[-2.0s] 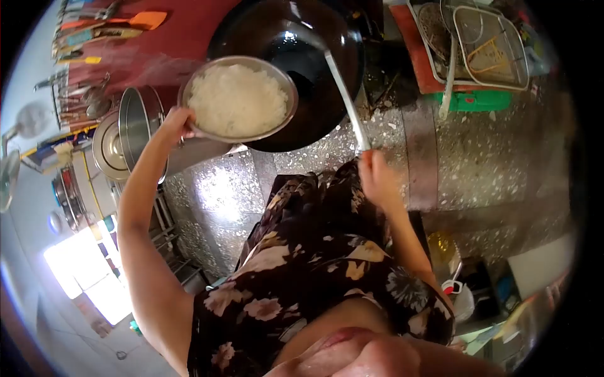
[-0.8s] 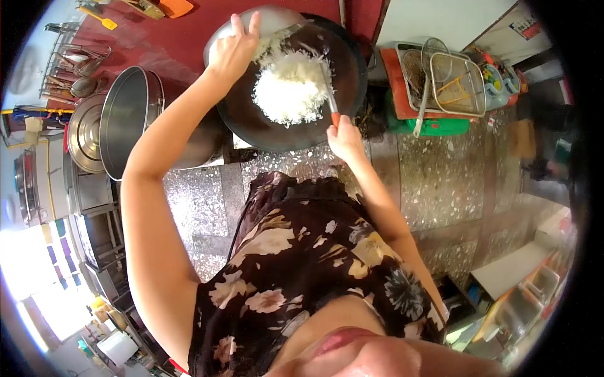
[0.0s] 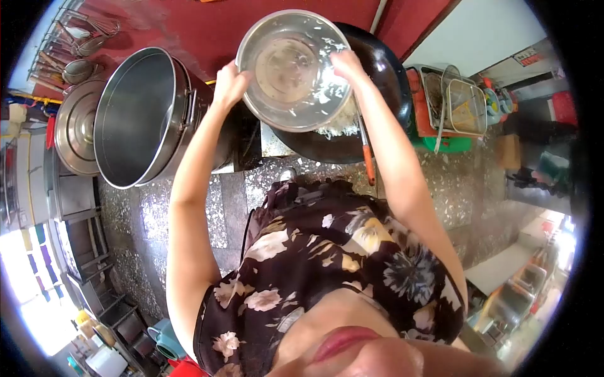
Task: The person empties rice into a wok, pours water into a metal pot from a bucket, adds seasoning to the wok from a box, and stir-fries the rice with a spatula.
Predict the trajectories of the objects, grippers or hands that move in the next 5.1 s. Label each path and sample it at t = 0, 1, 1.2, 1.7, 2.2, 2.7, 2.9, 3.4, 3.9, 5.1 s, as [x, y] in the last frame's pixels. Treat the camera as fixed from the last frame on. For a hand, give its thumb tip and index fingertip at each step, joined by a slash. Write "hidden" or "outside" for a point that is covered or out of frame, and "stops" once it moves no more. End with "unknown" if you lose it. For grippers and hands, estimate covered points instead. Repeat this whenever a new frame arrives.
steel mixing bowl: [294, 70] [314, 35] [324, 41] [333, 38] [327, 30] [336, 24] [340, 25] [350, 19] [332, 26] outside
left hand: [248, 71]/[248, 62] [275, 38]/[278, 19] [270, 42]/[274, 28] [275, 43]/[281, 29] [275, 28]/[280, 9] [275, 22]/[281, 2] [276, 22]/[283, 0] [286, 14]/outside [258, 27]/[262, 7] [378, 320]/[385, 316]
right hand: [332, 57]/[333, 62] [302, 94]/[312, 75] [330, 38]/[327, 34] [327, 9]/[316, 10] [339, 42]/[338, 42] [307, 61]/[305, 59] [331, 45]/[329, 44] [333, 31]/[332, 29] [388, 30]/[390, 32] [335, 347]/[340, 344]

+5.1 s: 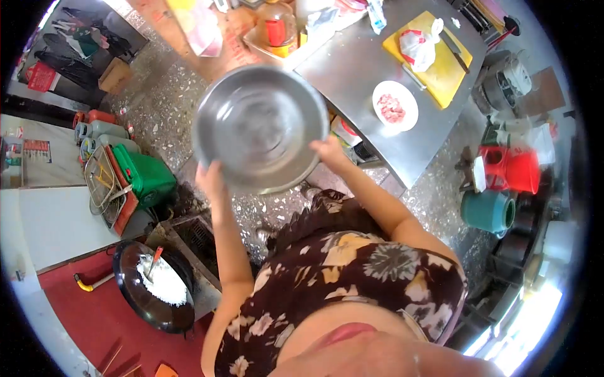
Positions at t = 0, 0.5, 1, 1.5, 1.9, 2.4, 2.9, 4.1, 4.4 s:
steel mixing bowl: [261, 129] [345, 75] [298, 206] hidden hidden hidden hidden hidden hidden
metal spatula with orange handle: [153, 264] [153, 264] [153, 264] [131, 282] [156, 276] [137, 268] [151, 296] [160, 289] [156, 289]
pile of white rice: [163, 281] [163, 281] [163, 281] [163, 281] [162, 288] [159, 300] [156, 301] [160, 297] [155, 304]
left hand: [217, 160]/[213, 151] [254, 181]/[248, 162] [240, 314]/[231, 307] [238, 339]/[231, 337] [221, 327]/[216, 325] [220, 330]/[215, 329] [228, 332]/[224, 330] [226, 330]/[222, 328] [224, 327]/[220, 324]
right hand: [310, 147]/[306, 138] [379, 102]/[377, 100] [173, 267]/[156, 263] [133, 289]/[134, 285] [153, 284]/[155, 281] [129, 272]/[129, 266] [142, 299]/[149, 305] [153, 293]/[157, 293] [145, 293]/[153, 295]

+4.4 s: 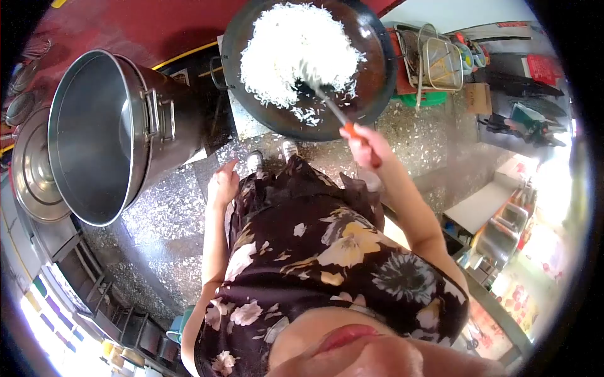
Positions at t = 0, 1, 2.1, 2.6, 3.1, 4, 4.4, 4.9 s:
metal spatula with orange handle: [334, 109] [297, 93] [362, 121] [346, 88] [340, 66] [326, 80] [370, 119] [292, 65]
left hand: [232, 173]/[234, 161] [226, 182]/[227, 169] [231, 177]/[232, 162] [231, 178]/[233, 166] [229, 181]/[229, 168] [227, 181]/[227, 168] [239, 173]/[240, 160] [221, 193]/[219, 179]
right hand: [356, 126]/[344, 133] [302, 100]/[300, 110] [379, 131]/[387, 139] [363, 105]/[351, 114] [351, 85]/[356, 85] [341, 88]/[339, 96] [364, 133]/[367, 140] [319, 81]/[319, 82]

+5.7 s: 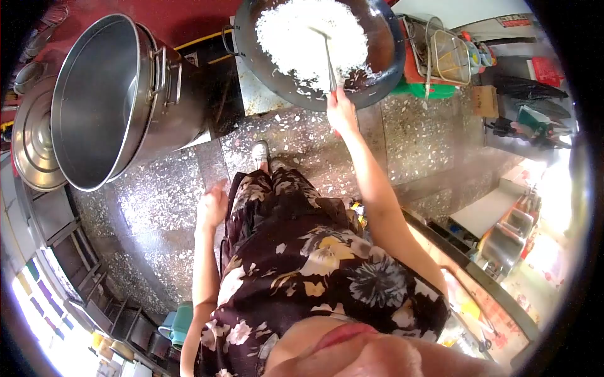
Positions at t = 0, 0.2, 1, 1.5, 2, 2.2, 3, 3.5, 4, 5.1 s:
metal spatula with orange handle: [331, 74] [343, 109] [88, 314] hidden hidden hidden hidden hidden hidden hidden
metal bucket with red grip: hidden hidden hidden [69, 131] [69, 131] [69, 131] [67, 127] [51, 140] [23, 162] [25, 157]
left hand: [222, 194]/[225, 180] [228, 211]/[230, 198] [99, 284]/[91, 283] [58, 254]/[60, 242] [51, 236]/[44, 233] [46, 212]/[42, 207] [42, 192]/[43, 189] [40, 186]/[41, 184] [29, 165]/[35, 164] [15, 164]/[21, 164]
right hand: [331, 94]/[334, 91] [355, 143]/[359, 130] [95, 286]/[99, 282] [58, 245]/[54, 237] [21, 167]/[19, 161] [21, 127]/[19, 118] [59, 146]/[64, 140] [43, 143]/[45, 142] unknown

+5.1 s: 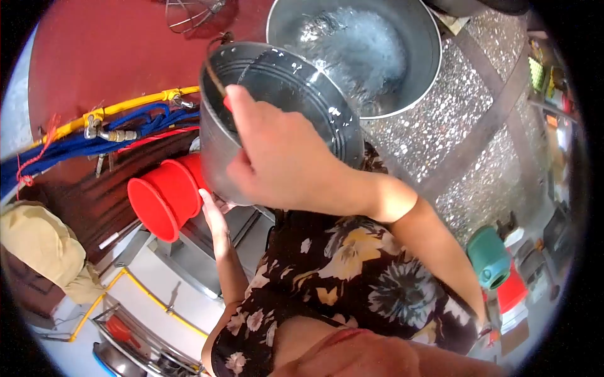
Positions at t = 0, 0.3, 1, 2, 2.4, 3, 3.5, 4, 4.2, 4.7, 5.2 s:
metal bucket with red grip: [278, 118] [282, 117] [285, 118] [215, 151] [258, 115] [228, 113] hidden hidden hidden hidden hidden
large steel pot lid: hidden hidden hidden hidden hidden hidden hidden hidden hidden [393, 23] [365, 36]
left hand: [202, 190]/[218, 186] [201, 188]/[215, 185] [202, 187]/[214, 185] [219, 176]/[229, 173] [261, 235]/[265, 235] [234, 165]/[233, 161] outside unknown
right hand: [240, 152]/[245, 105] [249, 154]/[256, 86] [263, 153]/[279, 84] [208, 133]/[209, 138] [257, 113]/[256, 114] [240, 142]/[233, 136] [509, 88]/[501, 88] [518, 141]/[514, 137] [518, 115]/[512, 111] [541, 106]/[538, 101] [529, 83]/[526, 78]

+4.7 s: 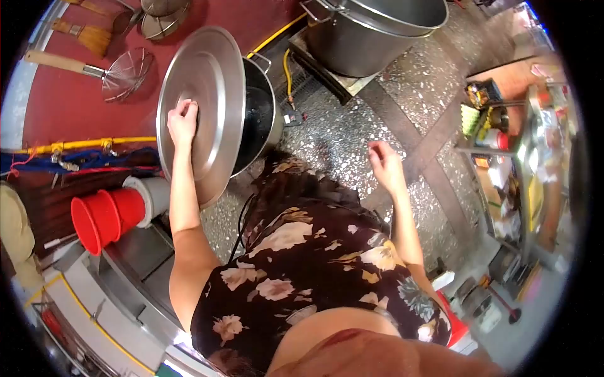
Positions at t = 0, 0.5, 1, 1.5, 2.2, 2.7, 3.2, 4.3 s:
large steel pot lid: [201, 115] [216, 117] [218, 110] [210, 108] stops
left hand: [194, 104]/[188, 101] [215, 110]/[205, 108] [242, 106]/[220, 113] [389, 83]/[385, 81] outside outside outside outside
right hand: [372, 151]/[372, 146] [361, 131]/[360, 126] [429, 111]/[426, 107] [475, 54]/[471, 49] outside outside outside outside

